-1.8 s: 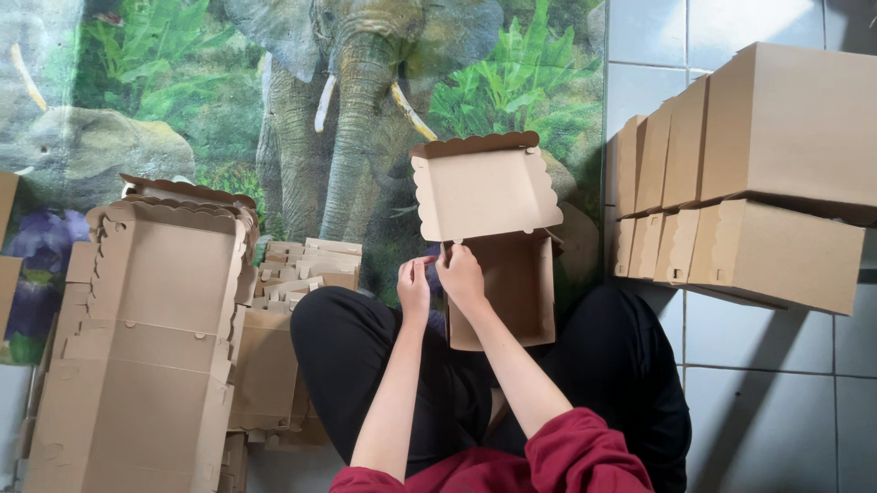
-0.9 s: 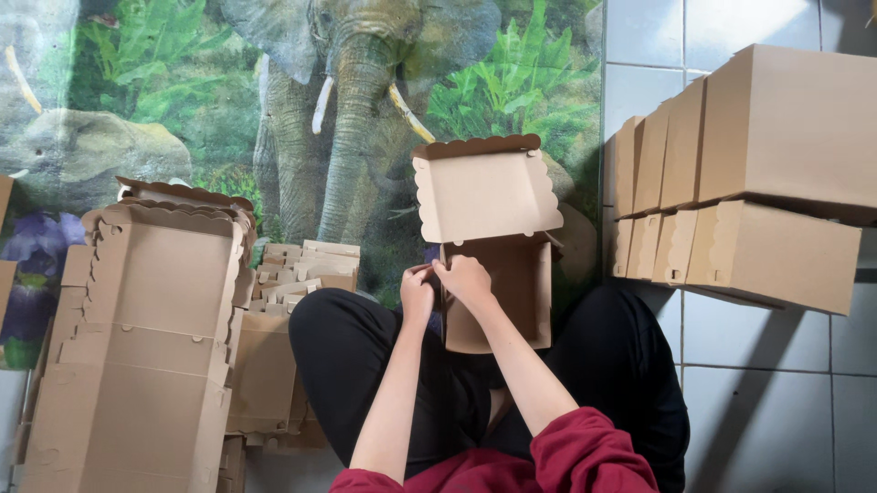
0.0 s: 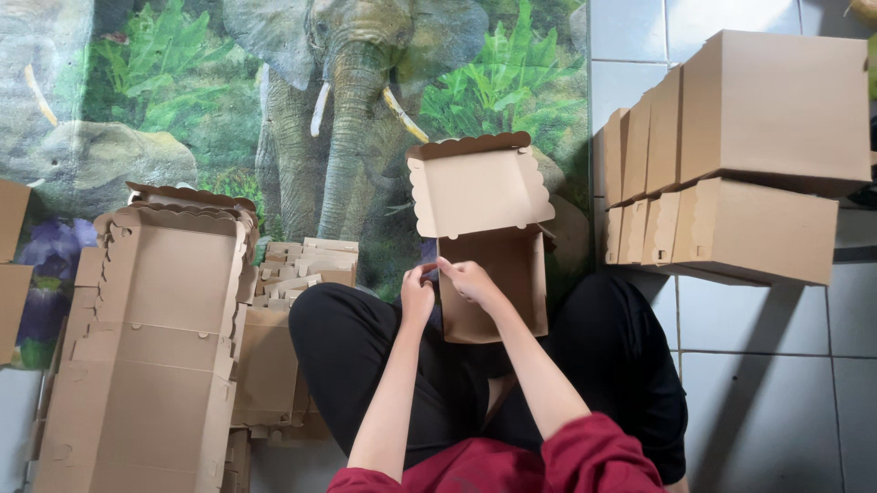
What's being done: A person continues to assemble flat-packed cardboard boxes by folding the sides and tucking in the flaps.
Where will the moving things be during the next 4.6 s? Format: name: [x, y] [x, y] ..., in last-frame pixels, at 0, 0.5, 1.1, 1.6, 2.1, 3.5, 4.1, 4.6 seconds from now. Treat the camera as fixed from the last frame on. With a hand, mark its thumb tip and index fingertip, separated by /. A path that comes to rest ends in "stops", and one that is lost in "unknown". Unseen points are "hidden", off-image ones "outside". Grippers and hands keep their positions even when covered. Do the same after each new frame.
left hand: [427, 285]/[436, 266] [446, 298]/[433, 277] [446, 320]/[443, 286] [420, 297]/[420, 265] [514, 325]/[510, 295] [509, 332]/[528, 308] [512, 330]/[527, 314] [506, 328]/[524, 300]
right hand: [440, 260]/[446, 284] [583, 269]/[564, 270] [527, 289]/[540, 278] [544, 272]/[550, 272] [530, 271]/[535, 264] [538, 266]/[540, 270] [523, 277]/[530, 286] [520, 277]/[523, 280]

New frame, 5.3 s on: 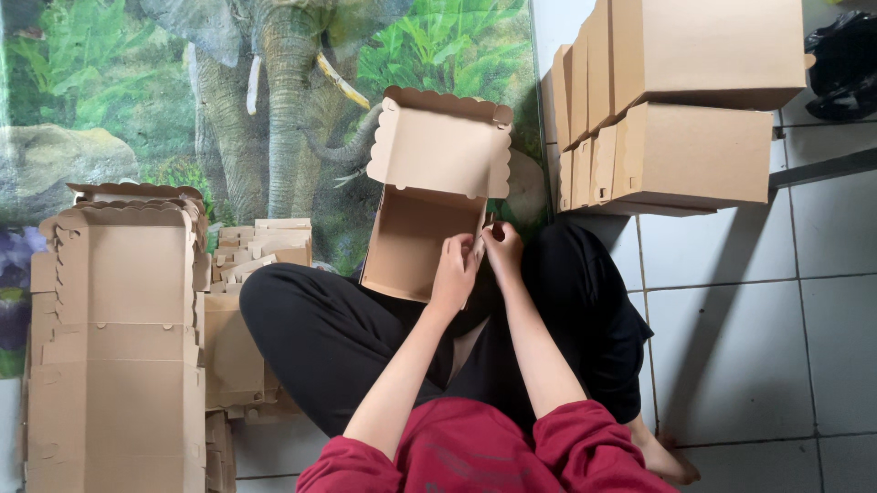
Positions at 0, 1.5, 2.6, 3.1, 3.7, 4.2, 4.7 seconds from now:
left hand: [470, 256]/[469, 239] [467, 228]/[467, 221] [471, 223]/[470, 225] [445, 224]/[445, 217] [390, 251]/[370, 231] [389, 268]/[387, 231] [387, 269]/[389, 235]
right hand: [484, 229]/[488, 226] [471, 217]/[473, 222] [477, 224]/[482, 233] [482, 223]/[488, 221] [501, 201]/[504, 196] [509, 209]/[503, 203] [503, 180]/[523, 169]

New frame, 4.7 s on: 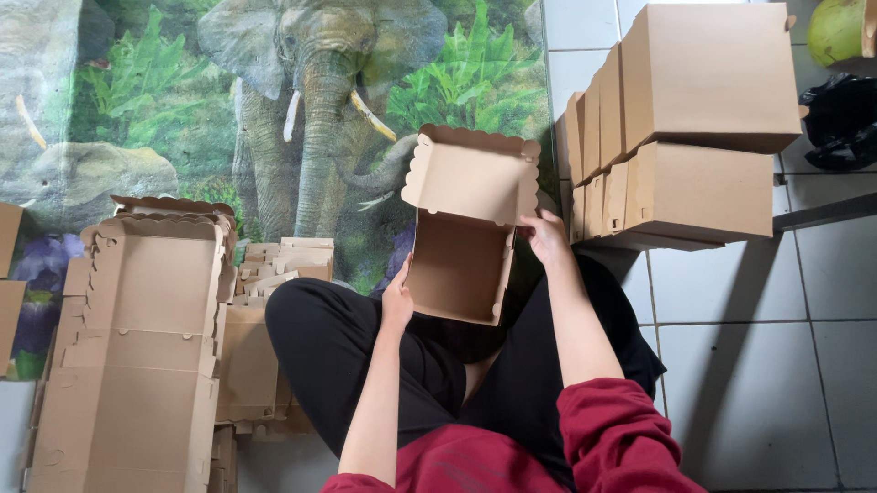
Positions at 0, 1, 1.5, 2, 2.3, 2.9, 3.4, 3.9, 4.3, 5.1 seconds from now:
brown cardboard box with scalloped lid: [467, 225] [459, 259] [459, 260] [428, 235] [428, 239] [432, 233] [432, 227] [439, 222] [442, 218] [449, 224]
left hand: [403, 291]/[408, 259] [396, 283]/[383, 268] [397, 294]/[395, 284] [458, 319]/[455, 301] [447, 319]/[445, 303] [440, 309]/[444, 305] [441, 304]/[447, 302] [450, 300]/[451, 301] [454, 294]/[450, 304] [453, 298]/[448, 309]
right hand: [518, 212]/[537, 203] [510, 331]/[483, 320] [452, 306]/[453, 311] [472, 295]/[480, 278] [463, 310]/[470, 288] [464, 302]/[472, 296] [469, 295]/[473, 289] [485, 277]/[487, 277] [469, 288]/[470, 283] [470, 299]/[472, 296]

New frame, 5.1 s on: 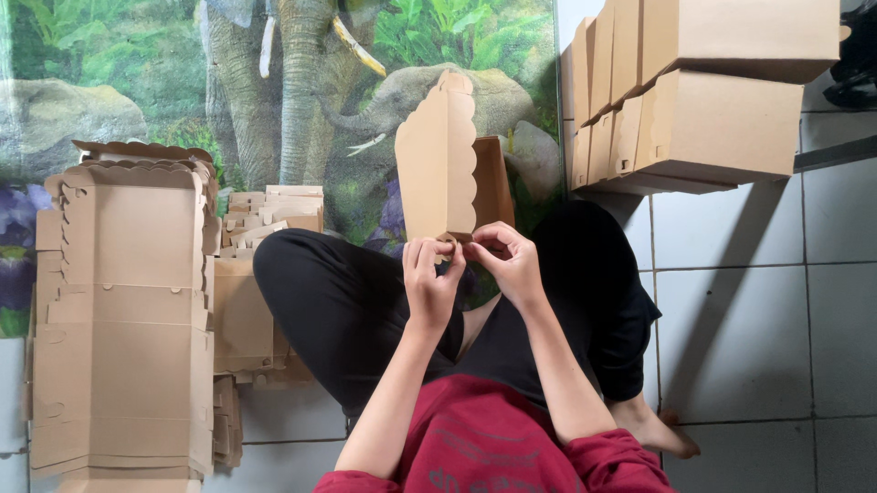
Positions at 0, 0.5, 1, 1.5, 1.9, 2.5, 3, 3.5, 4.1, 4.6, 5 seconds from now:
brown cardboard box with scalloped lid: [449, 164] [449, 167] [448, 163] [450, 161] [450, 161] [453, 162] [463, 168] stops
left hand: [454, 244]/[450, 255] [453, 244]/[450, 252] [454, 243]/[449, 250] [467, 246]/[454, 241] [467, 244]/[465, 247] [465, 240]/[443, 235] [471, 250]/[461, 227] [467, 247]/[460, 219] [461, 250]/[456, 222] [465, 250]/[462, 222] [457, 244]/[453, 218]
right hand: [471, 245]/[473, 242] [469, 247]/[470, 245] [467, 246]/[469, 244] [473, 241]/[474, 239] [471, 243]/[473, 240] [473, 244]/[471, 235] [470, 240]/[466, 244] [458, 244]/[467, 239] [450, 253]/[457, 237] [461, 250]/[457, 246] [459, 243]/[473, 223]

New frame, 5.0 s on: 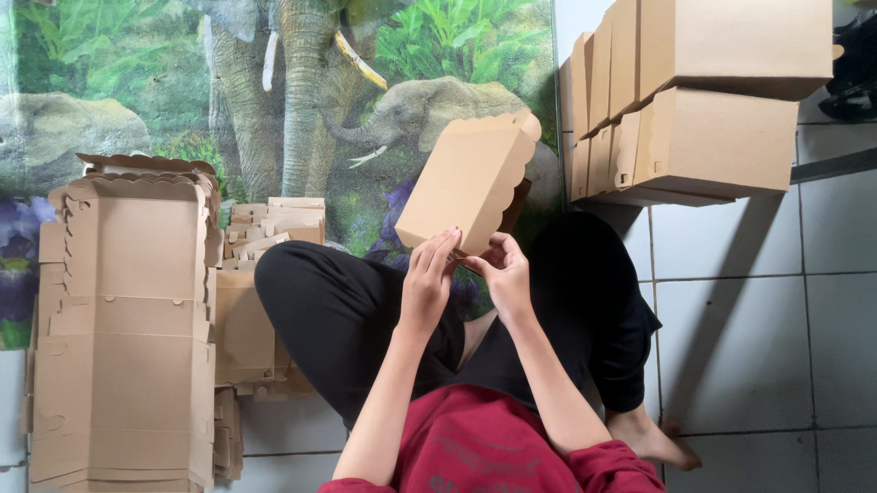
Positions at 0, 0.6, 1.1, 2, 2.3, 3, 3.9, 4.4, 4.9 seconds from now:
brown cardboard box with scalloped lid: [469, 185] [466, 187] [471, 211] [472, 189] [471, 181] [478, 184] [464, 182] [461, 187] [454, 194]
left hand: [461, 258]/[458, 232] [436, 251]/[427, 221] [424, 256]/[431, 228] [511, 283]/[495, 236] [522, 266]/[516, 247] [502, 246]/[493, 248] [490, 249]/[485, 245] [492, 252]/[490, 249] [494, 256]/[493, 255]
right hand: [463, 257]/[476, 236] [482, 235]/[496, 213] [515, 219]/[503, 182] [493, 222]/[510, 212] [520, 210]/[513, 210] [523, 247]/[529, 237] [509, 247]/[513, 245] stops

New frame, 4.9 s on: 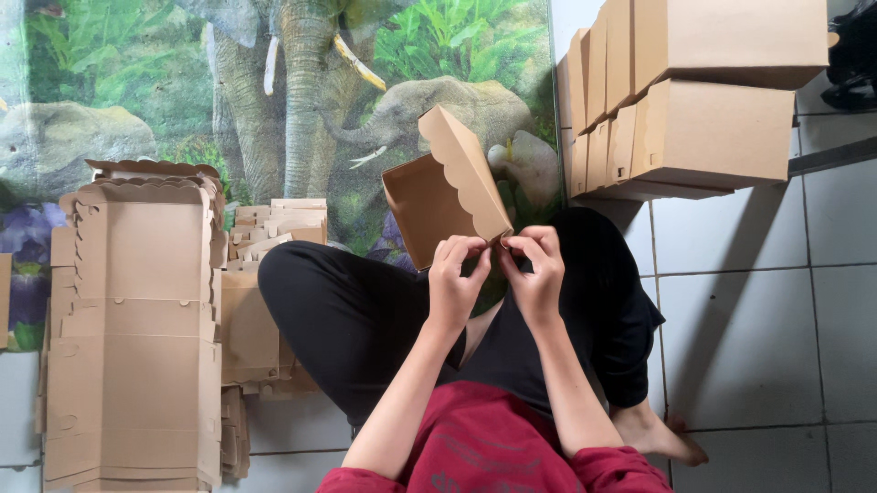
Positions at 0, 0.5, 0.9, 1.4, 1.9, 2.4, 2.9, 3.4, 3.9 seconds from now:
right hand: [501, 246]/[504, 244] [493, 250]/[492, 247] [499, 252]/[503, 254] [500, 253]/[508, 253] [516, 254]/[520, 258] [509, 253]/[516, 252] [514, 253]/[520, 259] [508, 259]/[515, 266] [513, 262]/[520, 274]

